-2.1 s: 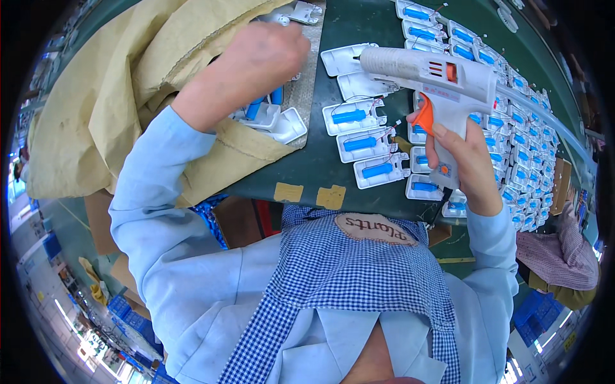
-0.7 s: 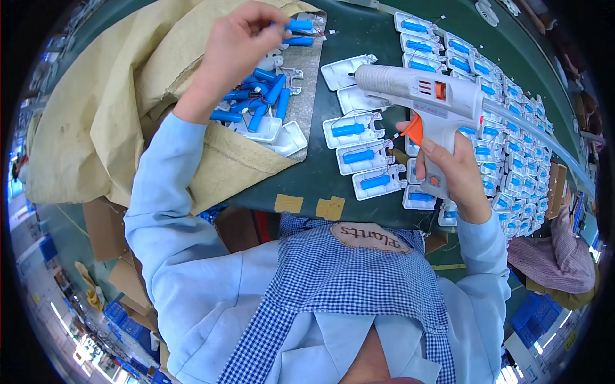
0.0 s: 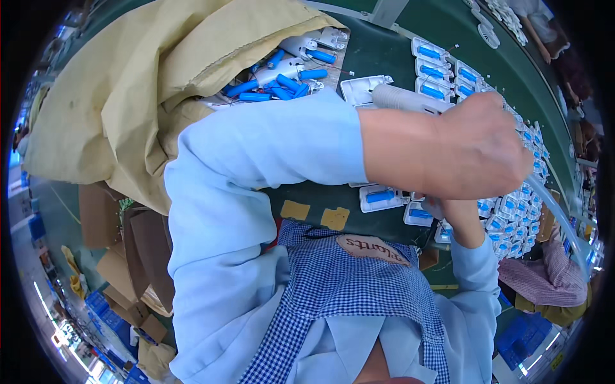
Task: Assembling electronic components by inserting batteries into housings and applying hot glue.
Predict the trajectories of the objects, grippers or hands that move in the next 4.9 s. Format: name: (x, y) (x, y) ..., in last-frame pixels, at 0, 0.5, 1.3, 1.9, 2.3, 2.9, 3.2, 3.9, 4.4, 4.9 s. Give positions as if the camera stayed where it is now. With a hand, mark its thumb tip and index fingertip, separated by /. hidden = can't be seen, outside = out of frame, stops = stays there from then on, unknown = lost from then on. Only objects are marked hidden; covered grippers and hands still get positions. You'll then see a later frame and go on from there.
white hot glue gun with orange trigger: (423, 108) (444, 129) (452, 139) (451, 137) (455, 139) (457, 141) (452, 131) (445, 130) (448, 152) (450, 156)
blue battery with wire: (321, 57) (329, 59) (361, 54) (365, 50) (366, 48) (370, 92) stops
blue battery with wire: (312, 74) (312, 74) (312, 74) (312, 74) (312, 74) hidden hidden hidden hidden (362, 98)
left hand: (488, 170)/(496, 155) (328, 61)/(332, 53) (377, 27)/(372, 32) (369, 48)/(369, 45) (377, 39)/(376, 37) (379, 82)/(378, 76) (356, 61)/(353, 57) (328, 64)/(333, 58) (331, 60)/(331, 56) (375, 86)/(370, 81)
right hand: (427, 182)/(426, 181) (435, 164)/(425, 145) (441, 173)/(428, 161) (442, 170)/(429, 158) (445, 172)/(430, 159) (447, 176)/(432, 165) (442, 165)/(430, 156) (435, 163)/(427, 161) (442, 183)/(428, 177) (440, 188)/(432, 189)

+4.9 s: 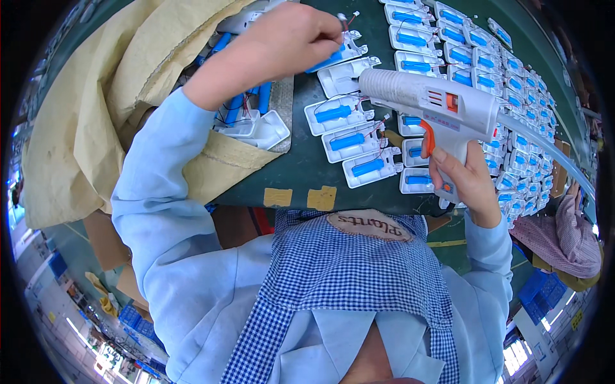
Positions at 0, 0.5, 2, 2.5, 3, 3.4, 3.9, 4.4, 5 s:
white hot glue gun with orange trigger: (442, 110) (448, 121) (458, 111) (452, 117) (465, 125) (478, 136) (466, 165) (462, 166) (482, 175)
white plastic housing: (346, 50) (346, 50) (346, 50) (346, 50) (323, 19) outside outside stops
white plastic housing: (344, 78) (344, 78) (344, 78) (344, 78) (340, 42) (338, 22) (330, 17) stops
white housing with blue battery: (335, 113) (335, 113) (348, 108) (344, 111) (339, 67) (342, 45) stops
white housing with blue battery: (351, 142) (351, 142) (350, 139) (346, 140) (344, 95) (341, 74) stops
white housing with blue battery: (370, 167) (370, 167) (370, 167) (366, 166) (356, 123) (357, 105) stops
blue battery with wire: (325, 52) (325, 52) (325, 52) (325, 52) (322, 19) (321, 0) outside stops
blue battery with wire: (325, 60) hidden (344, 77) (344, 77) (337, 42) (332, 21) (326, 18) stops
white housing with blue battery: (501, 34) (501, 34) (501, 34) (501, 34) (501, 34) (501, 34) (485, 1) (514, 29) hidden
left hand: (335, 44)/(329, 40) (358, 65)/(356, 61) (320, 136)/(320, 118) (356, 194)/(348, 135) (349, 141)/(326, 68) (340, 38)/(298, 8) outside (482, 3)/outside outside
right hand: (435, 150)/(426, 151) (441, 161)/(425, 147) (453, 152)/(432, 139) (445, 160)/(431, 143) (459, 166)/(435, 142) (466, 180)/(449, 155) (455, 206)/(445, 179) (452, 207)/(442, 181) (469, 215)/(453, 189)

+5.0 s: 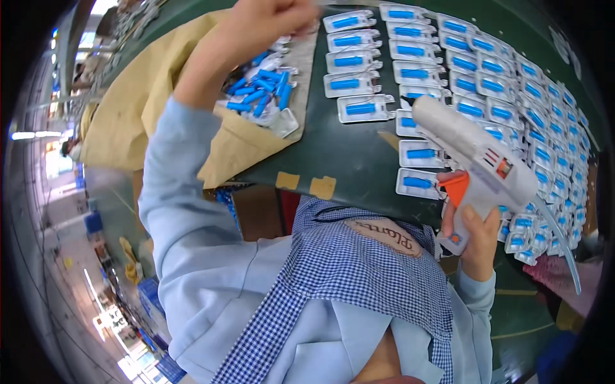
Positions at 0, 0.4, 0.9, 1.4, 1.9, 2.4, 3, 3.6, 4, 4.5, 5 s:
white hot glue gun with orange trigger: (480, 169) (461, 164) (450, 164) (462, 163) (463, 178) (462, 178) (466, 180) (460, 180) (460, 178) (448, 178) (449, 179)
white plastic housing: (261, 114) (265, 123) (270, 133) (275, 144) (371, 156) (375, 150) (375, 150) (381, 165) stops
white plastic housing: (283, 123) (283, 123) (282, 121) (268, 151) (339, 175) (335, 137) (351, 148) (375, 138) (383, 132) stops
blue battery with wire: hidden hidden hidden (292, 105) (292, 105) (292, 105) (292, 105) (292, 105) (292, 105) (328, 118) (357, 131)
left hand: (326, 20)/(323, 24) (270, 121)/(261, 107) (287, 134)/(279, 125) (269, 163)/(264, 142) (330, 178)/(329, 173) (320, 164)/(326, 152) (327, 170)/(335, 161) (362, 163)/(360, 153) (323, 113)/(317, 105) (319, 97)/(316, 92) (365, 117)/(365, 110)
right hand: (466, 209)/(453, 187) (448, 205)/(440, 172) (434, 207)/(426, 176) (442, 205)/(437, 171) (445, 216)/(443, 185) (448, 218)/(442, 190) (451, 219)/(444, 191) (445, 216)/(442, 187) (445, 214)/(443, 187) (436, 213)/(433, 199) (437, 212)/(432, 202)

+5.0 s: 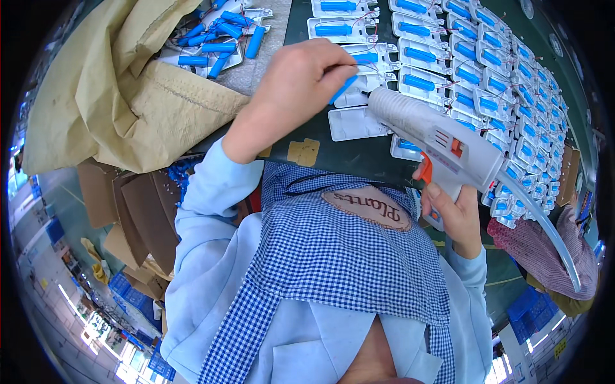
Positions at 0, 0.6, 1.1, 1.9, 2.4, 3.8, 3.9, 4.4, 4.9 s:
white hot glue gun with orange trigger: (444, 150) (450, 157) (452, 150) (453, 164) (435, 176) (441, 180) (441, 185) (440, 175) (439, 177)
blue battery with wire: (343, 88) (373, 87) (368, 85) stops
blue battery with wire: (255, 42) (255, 42) (257, 40) (260, 55) (298, 95) (370, 126) (368, 125) (362, 123) (354, 118)
left hand: (348, 70)/(347, 61) (365, 77)/(368, 69) (258, 53)/(248, 47) (261, 83)/(260, 72) (302, 98)/(291, 81) (359, 114)/(361, 107) (366, 116)/(372, 109) (340, 138)/(338, 109) (340, 130)/(332, 108)
right hand: (431, 186)/(423, 172) (434, 192)/(432, 162) (436, 186)/(432, 157) (441, 200)/(430, 184) (423, 213)/(418, 195) (429, 216)/(423, 187) (429, 218)/(423, 188) (426, 210)/(422, 186) (425, 211)/(421, 190)

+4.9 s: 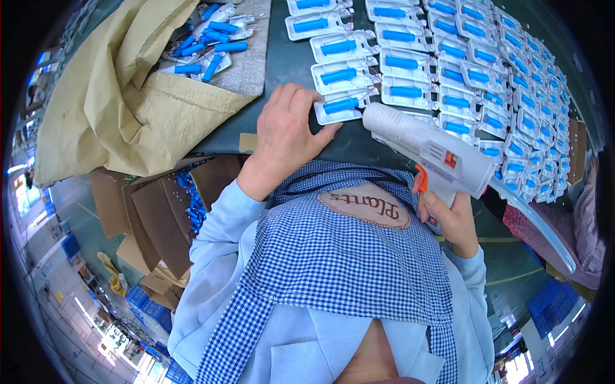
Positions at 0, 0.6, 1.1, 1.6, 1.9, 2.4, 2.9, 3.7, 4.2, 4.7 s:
white hot glue gun with orange trigger: (438, 159) (435, 140) (442, 139) (452, 142) (457, 137) (463, 141) (463, 140) (454, 144) (411, 147) (414, 142)
white plastic housing: (342, 107) (345, 87) stops
blue battery with wire: (340, 106) (342, 86) stops
white plastic housing: hidden hidden outside outside (355, 138) (350, 115) (352, 121) (349, 136) stops
white plastic housing: hidden hidden outside (221, 3) (350, 151) (342, 146) (334, 154) (277, 85) stops
white plastic housing: hidden hidden outside (217, 12) (343, 166) (343, 172) (339, 191) (301, 138) (293, 130) (293, 130)
left hand: (333, 122)/(321, 100) (339, 107)/(322, 83) outside (227, 28)/outside (320, 144)/(335, 120) (318, 174)/(327, 164) (315, 187)/(322, 179) (284, 147)/(288, 135) (283, 134)/(278, 113) (247, 14)/(242, 5)
right hand: (426, 195)/(421, 176) (427, 178)/(418, 150) (431, 176)/(419, 149) (438, 175)/(428, 143) (442, 175)/(431, 144) (444, 181)/(435, 146) (445, 178)/(437, 143) (439, 181)/(428, 143) (403, 186)/(395, 152) (400, 183)/(395, 150)

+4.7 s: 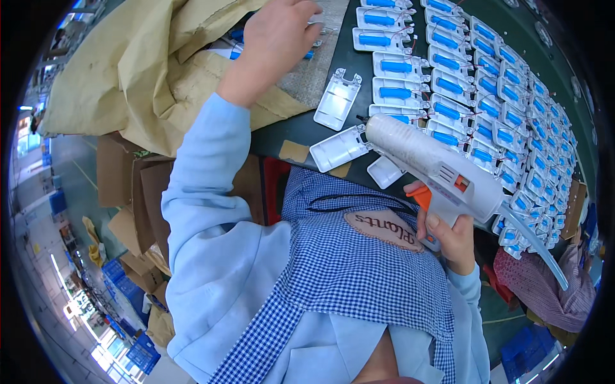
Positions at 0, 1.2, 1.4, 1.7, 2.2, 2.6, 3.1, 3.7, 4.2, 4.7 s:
white hot glue gun with orange trigger: (444, 183) (424, 144) (428, 143) (433, 148) (433, 135) (434, 138) (441, 138) (442, 145) (442, 146) (443, 151)
blue battery with wire: (308, 55) (321, 88) (323, 93) (337, 110) stops
blue battery with wire: (273, 64) (273, 64) (273, 64) (273, 64) (274, 59) (276, 62) (215, 33) (280, 92) (279, 79) (296, 73)
left hand: (321, 22)/(318, 12) (318, 72)/(320, 70) (326, 73)/(329, 68) (343, 92)/(345, 88) (279, 59)/(274, 53) (276, 69)/(266, 59) (218, 30)/(216, 24) (274, 94)/(272, 84) (271, 86)/(269, 80) (288, 81)/(283, 78)
right hand: (428, 217)/(424, 186) (418, 188)/(416, 170) (420, 187)/(416, 173) (425, 190)/(419, 167) (422, 174)/(415, 165) (422, 177)/(415, 175) (431, 179)/(419, 165) (431, 190)/(422, 168) (432, 192)/(422, 170) (432, 194)/(424, 180)

